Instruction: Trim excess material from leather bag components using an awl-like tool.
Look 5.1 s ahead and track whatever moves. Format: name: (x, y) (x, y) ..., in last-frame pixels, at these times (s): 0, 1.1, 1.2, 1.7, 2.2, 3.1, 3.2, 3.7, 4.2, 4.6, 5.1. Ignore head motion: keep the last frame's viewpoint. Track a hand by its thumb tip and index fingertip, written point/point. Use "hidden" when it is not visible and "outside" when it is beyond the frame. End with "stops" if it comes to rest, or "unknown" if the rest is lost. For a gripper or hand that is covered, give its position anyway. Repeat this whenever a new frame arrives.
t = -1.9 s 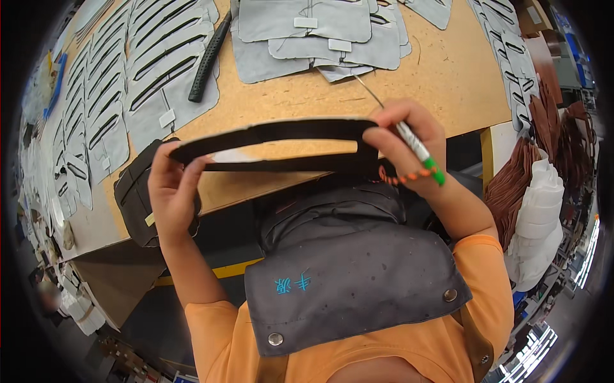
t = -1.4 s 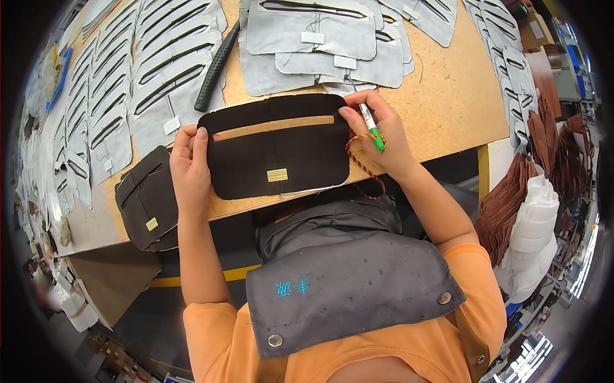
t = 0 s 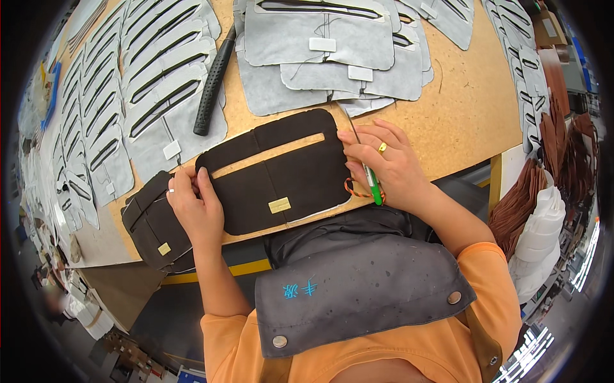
green-handled awl with braided cord: (369, 173) (405, 191) (407, 196) (403, 154) (386, 142) (413, 164) (420, 176) (381, 212) stops
slotted black leather panel with grey backing: (272, 172) (284, 163) (284, 164) (284, 162) stops
left hand: (202, 170)/(199, 175) (278, 203)/(284, 192) (313, 205)/(321, 193) (323, 203)/(336, 190) (323, 206)/(337, 194) (323, 203)/(334, 193) (323, 202)/(334, 191) (323, 202)/(336, 189) (320, 204)/(334, 189) (317, 206)/(341, 189) (321, 206)/(341, 188)
right hand: (349, 165)/(350, 155) (376, 175)/(371, 165) (376, 180)/(371, 166) (370, 166)/(368, 169) (356, 158)/(357, 167) (381, 171)/(374, 172) (382, 176)/(376, 174) (362, 201)/(357, 195) (364, 192)/(357, 188) (368, 199)/(360, 195) (363, 196)/(363, 189)

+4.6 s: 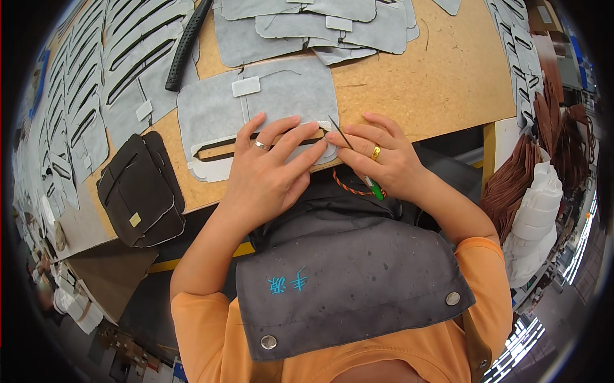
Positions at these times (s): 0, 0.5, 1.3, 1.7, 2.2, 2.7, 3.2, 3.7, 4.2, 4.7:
green-handled awl with braided cord: (363, 172) (367, 172) (394, 156) (386, 105) (368, 106) (405, 151) (382, 165) (369, 184) (382, 135) (398, 124)
left hand: (296, 168)/(321, 148) (300, 169)/(321, 147) (301, 170)/(321, 145) (299, 169)/(320, 146) (302, 170)/(317, 149) (303, 166)/(316, 145) (310, 166)/(323, 140) (309, 168)/(324, 143) (308, 165)/(324, 139) (304, 161)/(313, 137)
right hand: (351, 162)/(342, 156) (346, 157)/(345, 150) (361, 136)/(350, 122) (349, 114)/(344, 119) (333, 127)/(341, 130) (367, 144)/(364, 137) (343, 154)/(346, 145) (333, 166)/(344, 153) (341, 132)/(348, 129) (361, 124)/(352, 126)

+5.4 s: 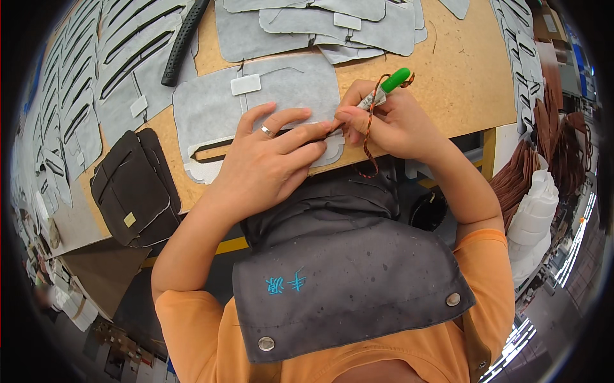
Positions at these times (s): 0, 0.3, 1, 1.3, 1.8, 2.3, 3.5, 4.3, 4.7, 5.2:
green-handled awl with braided cord: (374, 97) (391, 149) (400, 181) (365, 176) (371, 162) (372, 190) (383, 93) (388, 95) (368, 158) (380, 116)
slotted black leather panel with grey backing: (256, 117) (255, 117) (256, 115) (256, 115) (257, 115) (276, 131) (264, 114) (246, 106) (246, 111) (247, 114)
left hand: (302, 161)/(318, 149) (301, 158)/(316, 149) (298, 158)/(318, 140) (296, 163)/(318, 145) (297, 164)/(315, 148) (228, 179)/(215, 133) (174, 100)/(186, 114) (155, 105)/(169, 107) (155, 155)/(160, 136) (290, 159)/(302, 149)
right hand: (341, 116)/(343, 123) (348, 155)/(355, 145) (357, 172)/(352, 147) (340, 159)/(336, 145) (341, 161)/(344, 131) (353, 172)/(348, 169) (349, 72)/(349, 79) (347, 72)/(346, 70) (349, 142)/(331, 127) (342, 121)/(333, 127)

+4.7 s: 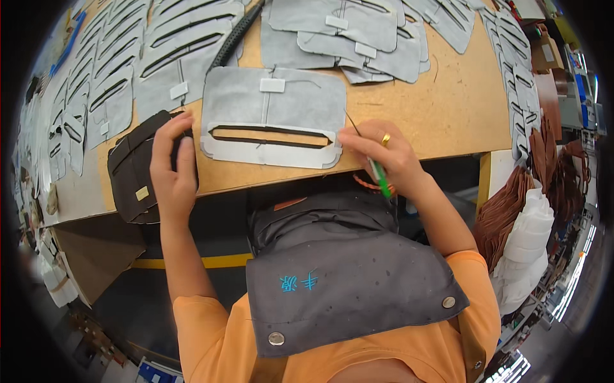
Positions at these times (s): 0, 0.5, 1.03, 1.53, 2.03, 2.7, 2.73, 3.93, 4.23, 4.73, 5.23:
green-handled awl with braided cord: (374, 169) (386, 132) (364, 200) (384, 182) (397, 184) (407, 177) (413, 169) (390, 122) (360, 62) (366, 56) (382, 65)
slotted black leather panel with grey backing: (273, 117) (273, 120) (271, 122) (271, 120) (270, 121) (286, 141) (285, 142) (245, 130) (142, 175) (138, 178) (91, 194)
left hand: (185, 139)/(193, 123) (305, 166)/(317, 156) (300, 170)/(314, 162) (301, 165)/(316, 156) (293, 172)/(309, 162) (221, 158)/(215, 131) (213, 147)/(209, 126) (152, 115)/(165, 120) (88, 177)/(97, 170) (82, 193)/(96, 182) (78, 230)/(77, 206)
right hand: (358, 155)/(344, 138) (354, 135)/(345, 140) (337, 175)/(345, 171) (350, 173)/(351, 165) (354, 176)/(356, 161) (361, 164)/(371, 154) (364, 153)/(372, 146) (357, 96)/(356, 100) (350, 45)/(352, 33) (356, 42)/(352, 29) (369, 45)/(361, 22)

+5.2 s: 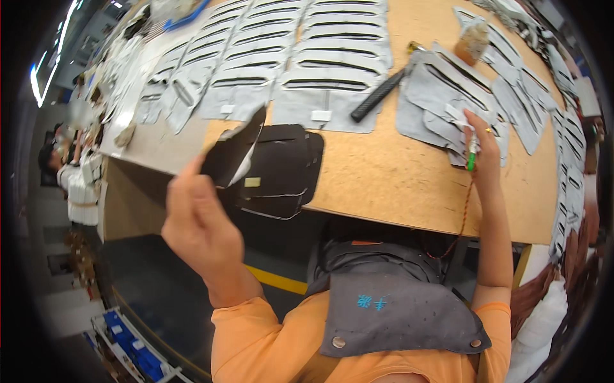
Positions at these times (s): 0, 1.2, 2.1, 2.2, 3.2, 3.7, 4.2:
green-handled awl with braided cord: (473, 150) (433, 221) (433, 221) (430, 220) (459, 193) (454, 189) (465, 134)
slotted black leather panel with grey backing: (235, 151) (362, 186) (364, 181) (364, 181) (376, 169) (365, 165) (254, 167)
left hand: (204, 173)/(208, 153) (401, 200)/(414, 184) (395, 197)/(415, 177) (396, 196)/(416, 174) (308, 158)/(319, 138) (298, 162)/(304, 141) (194, 164)/(192, 149)
right hand: (468, 131)/(467, 111) (420, 196)/(425, 191) (428, 200)/(425, 185) (427, 202)/(425, 185) (440, 173)/(429, 173) (434, 161)/(425, 172) (454, 120)/(457, 107)

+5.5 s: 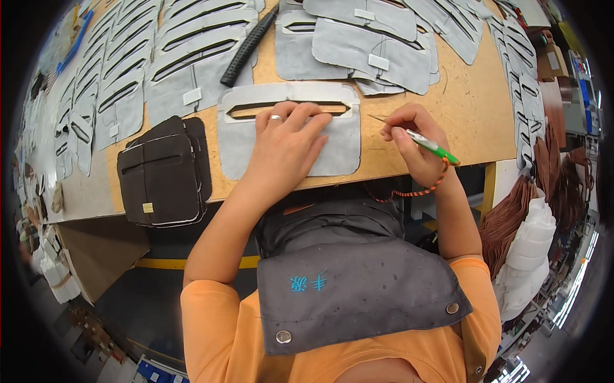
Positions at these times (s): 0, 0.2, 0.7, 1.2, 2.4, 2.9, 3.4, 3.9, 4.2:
green-handled awl with braided cord: (422, 142) (408, 136) (393, 116) (398, 169) (396, 175) (405, 159) (405, 168) (404, 166) (374, 185)
slotted black leather panel with grey backing: (290, 130) (289, 157) (288, 158) (289, 158) (291, 156) stops
left hand: (319, 143)/(326, 122) (318, 171)/(326, 151) (324, 168)/(336, 155) (324, 165)/(335, 157) (321, 166)/(339, 149) (318, 169)/(342, 152) (317, 171)/(340, 148) (312, 163)/(331, 138) (315, 163)/(336, 144)
right hand: (390, 131)/(382, 122) (380, 138)/(370, 134) (367, 119)/(361, 131) (359, 167)/(366, 159) (364, 167)/(367, 159) (368, 150)/(368, 147) (371, 157)/(372, 153) (373, 157)/(374, 153) (355, 168)/(354, 156)

